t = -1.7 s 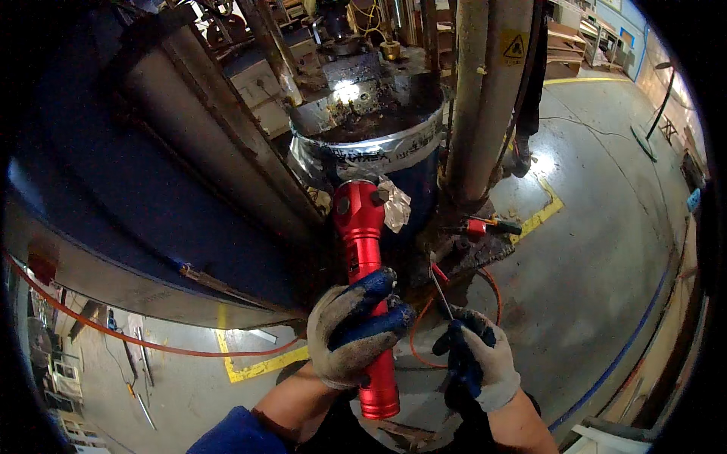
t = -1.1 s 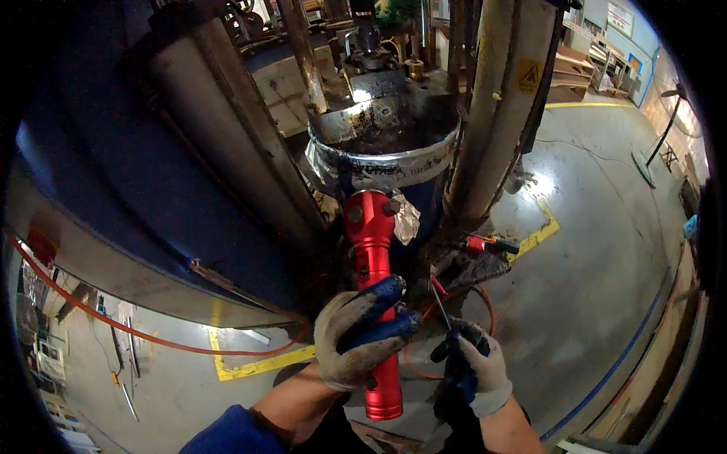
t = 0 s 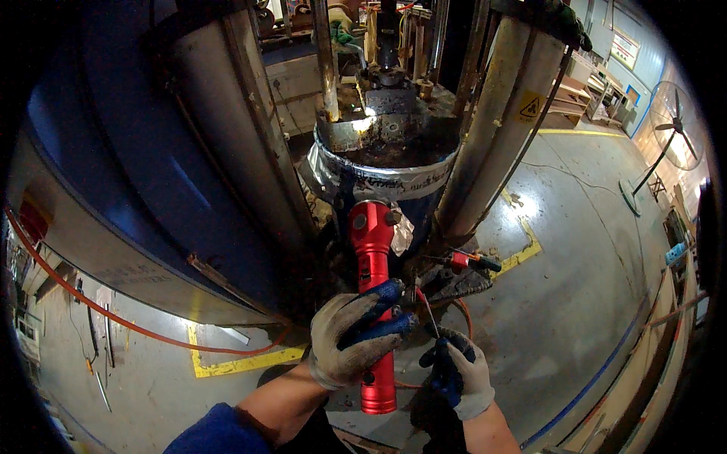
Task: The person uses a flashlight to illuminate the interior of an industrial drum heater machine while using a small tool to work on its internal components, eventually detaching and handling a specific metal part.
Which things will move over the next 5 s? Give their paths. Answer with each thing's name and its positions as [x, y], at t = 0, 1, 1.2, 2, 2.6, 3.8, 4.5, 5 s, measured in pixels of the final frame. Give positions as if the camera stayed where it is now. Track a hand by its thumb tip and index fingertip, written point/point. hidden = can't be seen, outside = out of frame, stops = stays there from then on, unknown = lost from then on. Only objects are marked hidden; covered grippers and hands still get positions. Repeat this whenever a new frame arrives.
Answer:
red flashlight: [375, 306] [375, 306] [372, 305] [377, 304] [390, 307] [383, 303] [371, 311] [381, 316]
small orange-handled screwdriver: [436, 333] [439, 331] [436, 331] [442, 330] [453, 326] [408, 150] hidden hidden
left hand: [390, 343]/[406, 327] [392, 346]/[408, 328] [389, 341]/[400, 331] [394, 349]/[395, 313] [401, 351]/[408, 314] [395, 346]/[401, 331] [381, 347]/[390, 332] [391, 359]/[407, 340]
right hand: [447, 342]/[437, 331] [451, 343]/[441, 332] [447, 343]/[437, 331] [452, 344]/[444, 333] [464, 338]/[454, 327] [410, 177]/[414, 149] [432, 159]/[431, 142] [417, 140]/[424, 131]

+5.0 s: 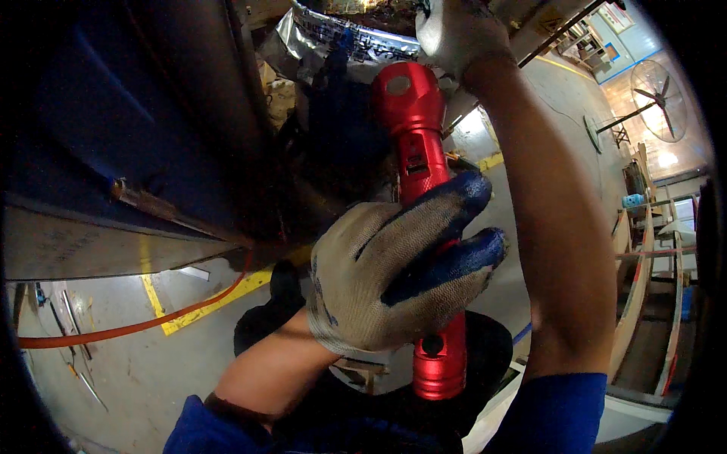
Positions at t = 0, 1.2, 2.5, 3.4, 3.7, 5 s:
red flashlight: [429, 225] [411, 212] [401, 208] [379, 213] [399, 219] [421, 215]
left hand: [442, 281]/[488, 257] [432, 259]/[465, 237] [430, 255]/[461, 227] [410, 256]/[439, 227] [423, 265]/[457, 239] [453, 268]/[479, 221]
right hand: [426, 16]/[432, 10] [454, 101]/[459, 81] [406, 10]/[418, 3] [402, 11]/outside [438, 20]/outside [409, 12]/[410, 1]

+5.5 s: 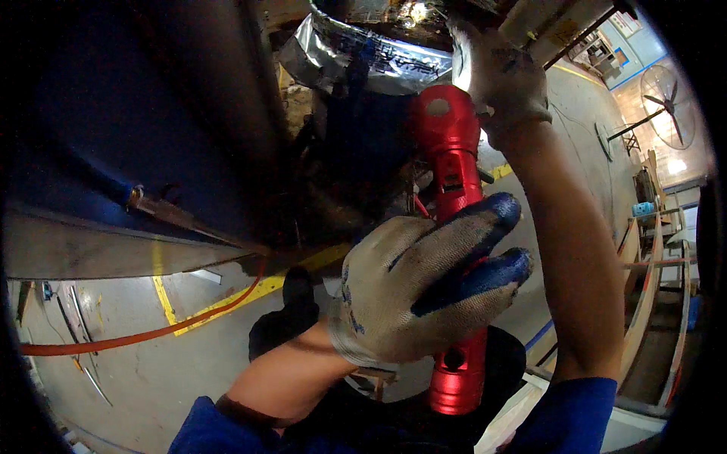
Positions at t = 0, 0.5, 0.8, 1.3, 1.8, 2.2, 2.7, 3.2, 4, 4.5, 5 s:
red flashlight: [460, 244] [454, 252] [458, 253] [450, 242] [443, 239] [451, 241] [445, 234] [449, 240] [437, 227] [447, 241] [437, 239]
small orange-handled screwdriver: hidden [462, 24] [462, 35] [447, 21] [462, 30] [452, 25] [439, 20] hidden hidden hidden [494, 207]
left hand: [468, 303]/[512, 280] [457, 300]/[498, 279] [465, 309]/[509, 291] [467, 290]/[504, 264] [459, 291]/[497, 259] [468, 301]/[498, 253] [462, 285]/[499, 254] [462, 303]/[503, 272] [473, 277]/[496, 231] [474, 284]/[504, 248] [458, 274]/[491, 248]
right hand: [461, 64]/[461, 25] [473, 43]/[464, 23] [474, 43]/[476, 32] [460, 39]/[463, 32] [466, 46]/[464, 35] [437, 17]/[448, 16] [436, 36]/[452, 27] [452, 24]/[458, 14] [475, 35]/[481, 28] [457, 35]/[465, 18] [516, 245]/[515, 223]

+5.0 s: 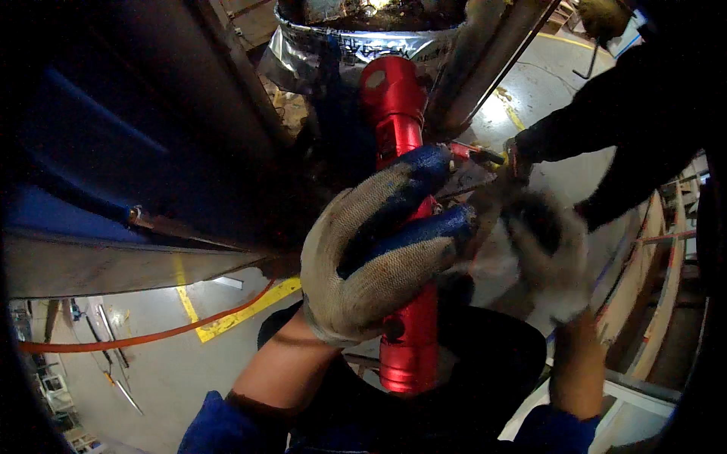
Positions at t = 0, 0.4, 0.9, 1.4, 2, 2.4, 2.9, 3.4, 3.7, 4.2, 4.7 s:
red flashlight: [407, 220] [425, 193] [433, 164] [449, 170] [449, 173] [449, 172] [431, 189] [412, 188] [399, 184] [400, 188] [408, 191]
small orange-handled screwdriver: [491, 185] [495, 303] [502, 318] [506, 321] [508, 321] [506, 323] [520, 228] [425, 26] [405, 14] [446, 8] [425, 9]
left hand: [440, 257]/[463, 225] [451, 230]/[463, 187] [455, 197]/[474, 170] [468, 205]/[486, 176] [462, 222]/[482, 186] [464, 230]/[485, 189] [450, 244]/[482, 214] [431, 250]/[465, 213] [421, 247]/[451, 205] [418, 257]/[441, 207] [427, 255]/[454, 213]
right hand: [519, 225]/[517, 200] [501, 326]/[503, 302] [511, 324]/[508, 317] [517, 331]/[516, 319] [519, 339]/[517, 318] [520, 338]/[515, 327] [524, 265]/[538, 221] [417, 55]/[431, 18] [404, 32]/[412, 11] [452, 9]/[453, 4] [433, 25]/[438, 11]

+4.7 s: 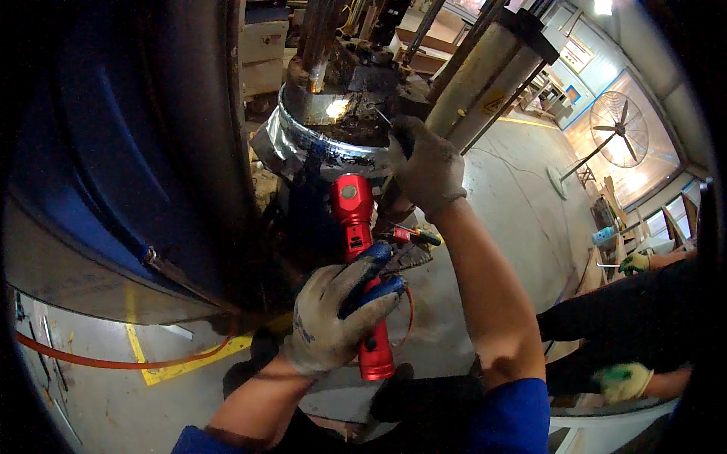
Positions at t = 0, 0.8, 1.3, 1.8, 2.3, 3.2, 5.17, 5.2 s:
red flashlight: [363, 275] [377, 304] [398, 349] [407, 338] [411, 338] stops
small orange-handled screwdriver: [391, 126] hidden hidden [400, 372] [405, 368] [414, 368] [411, 363] [410, 362]
left hand: [374, 318]/[395, 290] [386, 344]/[410, 324] [390, 375]/[414, 356] [236, 321]/[199, 297] [215, 302]/[190, 285] [218, 302]/[192, 282] [225, 307]/[201, 285] [225, 307]/[201, 285]
right hand: [394, 142]/[399, 128] [391, 356]/[376, 349] [407, 394]/[393, 387] [416, 385]/[399, 377] [419, 389]/[404, 375] [428, 389]/[412, 375] stops

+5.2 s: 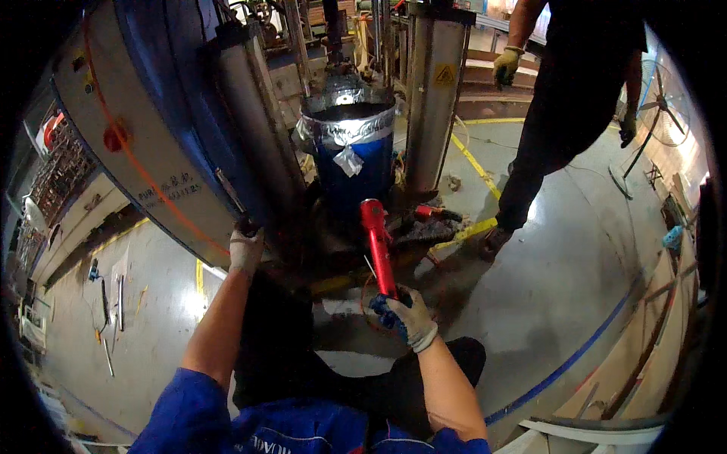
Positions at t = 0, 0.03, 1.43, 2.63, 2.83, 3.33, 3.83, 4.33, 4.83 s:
red flashlight: [381, 252] [380, 253] [355, 298] [352, 323] [356, 332] [343, 339] [272, 217] hidden hidden
left hand: [261, 230]/[250, 216] [261, 230]/[250, 216] [246, 229]/[236, 216] [228, 238]/[217, 222] [226, 237]/[217, 223] [222, 250]/[211, 236] [250, 244]/[237, 234] [258, 240]/[245, 230] [257, 240]/[244, 230]
right hand: [384, 300]/[379, 291] [385, 300]/[380, 291] [356, 307]/[353, 318] [354, 335]/[350, 349] [358, 341]/[353, 357] [350, 354]/[352, 362] [322, 276]/[308, 270] unknown

